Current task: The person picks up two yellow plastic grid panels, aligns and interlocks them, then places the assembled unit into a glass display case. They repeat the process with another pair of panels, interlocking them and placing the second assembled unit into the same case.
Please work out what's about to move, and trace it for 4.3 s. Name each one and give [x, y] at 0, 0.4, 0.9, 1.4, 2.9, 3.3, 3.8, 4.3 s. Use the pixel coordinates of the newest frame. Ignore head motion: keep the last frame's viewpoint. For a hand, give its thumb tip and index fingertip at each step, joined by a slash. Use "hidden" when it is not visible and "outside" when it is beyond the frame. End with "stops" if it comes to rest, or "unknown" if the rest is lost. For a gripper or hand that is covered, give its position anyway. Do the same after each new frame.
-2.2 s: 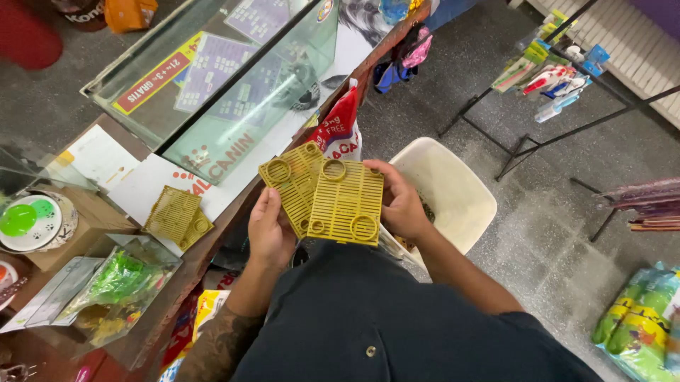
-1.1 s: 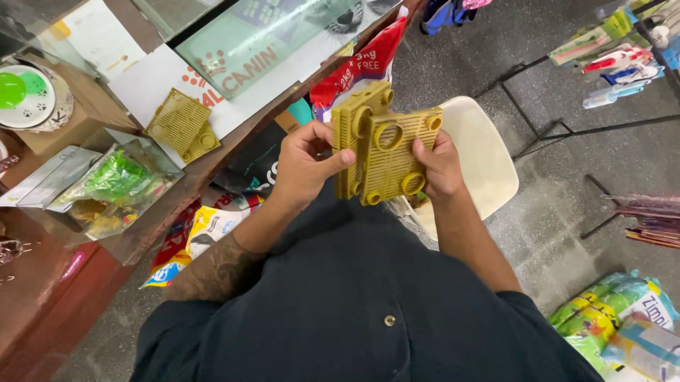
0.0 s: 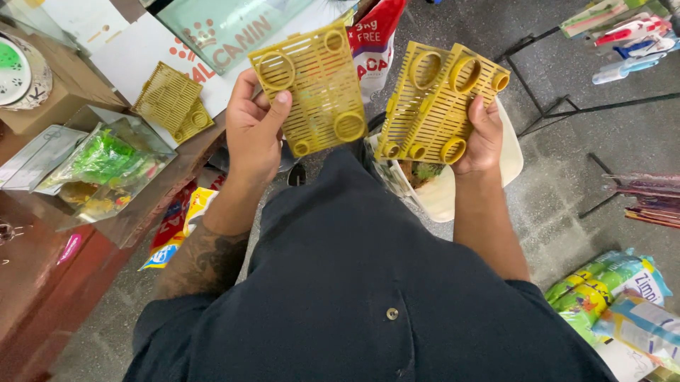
yellow plastic grid panel: [310, 90] [322, 111] [317, 110] [319, 100] [307, 66] [303, 61] [310, 69] [294, 77]
yellow plastic grid panel: [412, 101] [392, 108] [390, 111] [405, 105] [439, 65] [387, 95] [386, 91] [423, 40]
yellow plastic grid panel: [455, 105] [439, 113] [442, 117] [453, 109] [467, 100] [431, 114] [432, 114] [433, 93]
left hand: [286, 92]/[275, 76] [300, 103]/[293, 78] [293, 101]/[290, 78] [295, 109]/[291, 80] [296, 102]/[285, 80] [298, 102]/[278, 78] [307, 116]/[282, 86] [313, 120]/[287, 90]
right hand: [476, 99]/[470, 75] [455, 108]/[453, 83] [459, 111]/[457, 86] [472, 104]/[475, 84] [492, 97]/[483, 71] [440, 111]/[457, 81] [440, 108]/[457, 82] [454, 98]/[447, 83]

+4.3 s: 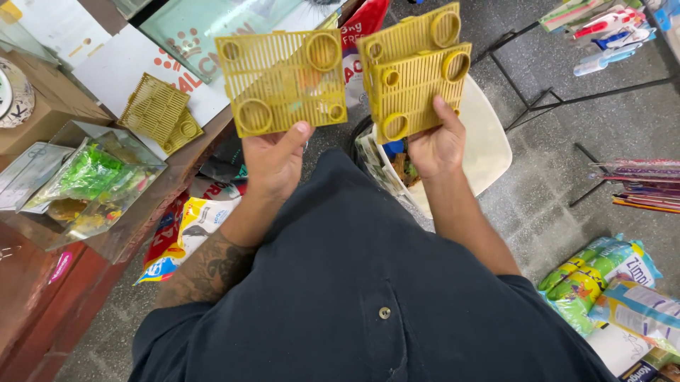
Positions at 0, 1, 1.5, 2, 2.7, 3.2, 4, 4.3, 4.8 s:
yellow plastic grid panel: [284, 82] [284, 89] [239, 112] [204, 130] [203, 143] [209, 172] [179, 149] [163, 142] [153, 138]
yellow plastic grid panel: [409, 40] [394, 57] [355, 98] [264, 109] [246, 120] [242, 130] [214, 137] [201, 122] [198, 123]
yellow plastic grid panel: [422, 92] [401, 111] [397, 112] [304, 94] [275, 103] [268, 105] [251, 111] [255, 82] [256, 74]
left hand: [304, 124]/[278, 95] [305, 123]/[285, 101] [231, 135]/[208, 116] [189, 145]/[170, 116] [183, 156]/[169, 138] [197, 189]/[184, 177] [216, 145]/[146, 142] [194, 139]/[129, 139] [182, 138]/[134, 141]
right hand: [442, 96]/[435, 82] [423, 112]/[402, 97] [405, 105]/[409, 86] [299, 82]/[303, 62] [271, 90]/[268, 83] [261, 93]/[253, 87] [243, 98]/[234, 87] [249, 64]/[242, 52] [246, 56]/[245, 45]

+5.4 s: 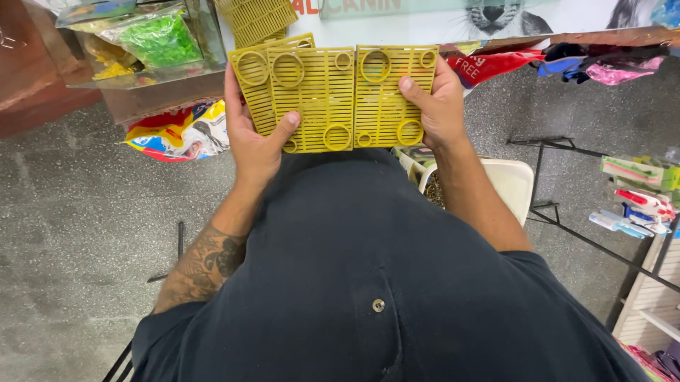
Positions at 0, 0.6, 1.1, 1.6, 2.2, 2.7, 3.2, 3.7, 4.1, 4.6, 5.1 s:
yellow plastic grid panel: [256, 85] [259, 84] [261, 86] [265, 88] [272, 87] [305, 103] [309, 95] [367, 151] [427, 299] [286, 47] [312, 42]
yellow plastic grid panel: [313, 100] [314, 100] [316, 103] [320, 104] [329, 101] [339, 119] [336, 132] [399, 295] outside [323, 168] [333, 139]
yellow plastic grid panel: [394, 97] [395, 101] [396, 106] [403, 108] [416, 106] [410, 120] [403, 134] [596, 302] [566, 365] [485, 142] [479, 150]
left hand: [296, 112]/[232, 64] [297, 113]/[234, 65] [298, 117]/[238, 67] [303, 114]/[230, 66] [310, 117]/[235, 63] [326, 133]/[308, 89] [318, 145]/[300, 102] [347, 304]/[254, 184] [252, 355]/[285, 288] [314, 196]/[221, 82] [326, 154]/[260, 55]
right hand: [401, 79]/[406, 54] [403, 83]/[409, 60] [401, 89]/[409, 64] [409, 93]/[417, 70] [422, 88]/[434, 65] [422, 106]/[428, 78] [417, 123]/[419, 91] [627, 273]/[596, 262] [629, 255]/[544, 278] [506, 135]/[525, 99] [500, 142]/[526, 90]

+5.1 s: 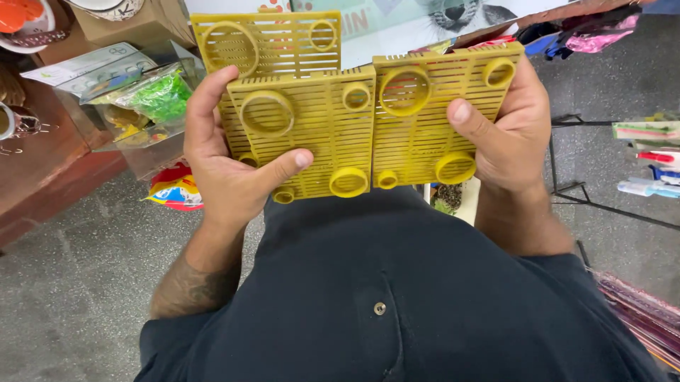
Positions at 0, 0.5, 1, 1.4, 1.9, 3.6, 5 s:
yellow plastic grid panel: [271, 55] [286, 55] [299, 50] [296, 45] [287, 38] [157, 68] [244, 123]
yellow plastic grid panel: [308, 135] [312, 133] [320, 128] [320, 121] [318, 109] outside outside
yellow plastic grid panel: [441, 117] [441, 126] [442, 124] [428, 109] [421, 95] outside outside
left hand: [305, 149]/[231, 74] [311, 140]/[245, 71] [318, 134]/[256, 64] [318, 126]/[258, 61] [317, 117]/[255, 53] [171, 97]/[114, 63] [253, 137]/[217, 131]
right hand: [455, 104]/[467, 54] [448, 124]/[474, 90] [451, 115]/[467, 65] [442, 107]/[451, 56] [432, 131]/[452, 50] outside outside

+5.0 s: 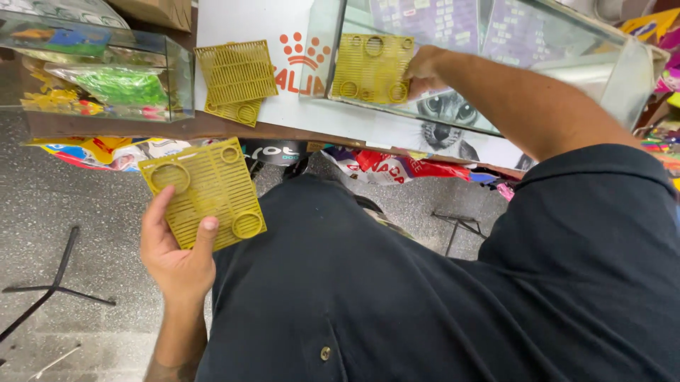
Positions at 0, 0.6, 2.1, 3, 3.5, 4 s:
yellow plastic grid panel: [204, 195] [213, 192] [523, 108] [418, 78] [429, 87] [440, 84]
left hand: [208, 217]/[168, 190] [216, 214]/[179, 184] [273, 191]/[268, 155] [273, 196]/[269, 177] [283, 195]/[281, 176] [295, 195]/[296, 173]
right hand: [403, 76]/[403, 77] [419, 82]/[400, 70] [519, 142]/[522, 71] [420, 114]/[416, 63] [421, 108]/[429, 57] [461, 79]/[459, 86]

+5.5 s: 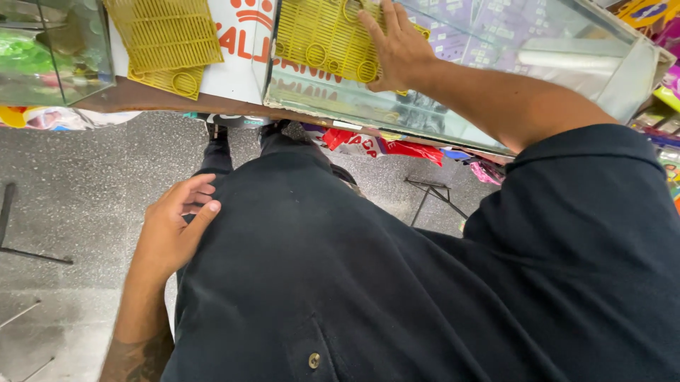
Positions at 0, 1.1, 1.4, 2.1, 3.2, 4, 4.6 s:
yellow plastic grid panel: [409, 55] [390, 70] [399, 65] hidden [401, 57] [401, 57] [400, 72]
yellow plastic grid panel: [303, 29] [303, 29] [303, 29] [325, 32] hidden [10, 228] [43, 301]
yellow plastic grid panel: [354, 40] [354, 40] [354, 40] [385, 45] hidden [134, 282] [145, 373]
left hand: [216, 204]/[214, 179] [214, 207]/[212, 181] [216, 206]/[214, 181] [217, 202]/[218, 174] [136, 281]/[127, 247] [5, 266]/outside [33, 346]/[62, 284]
right hand: [366, 92]/[362, 11] [368, 97]/[378, 5] [352, 88]/[364, 0] [397, 90]/[393, 30] unknown

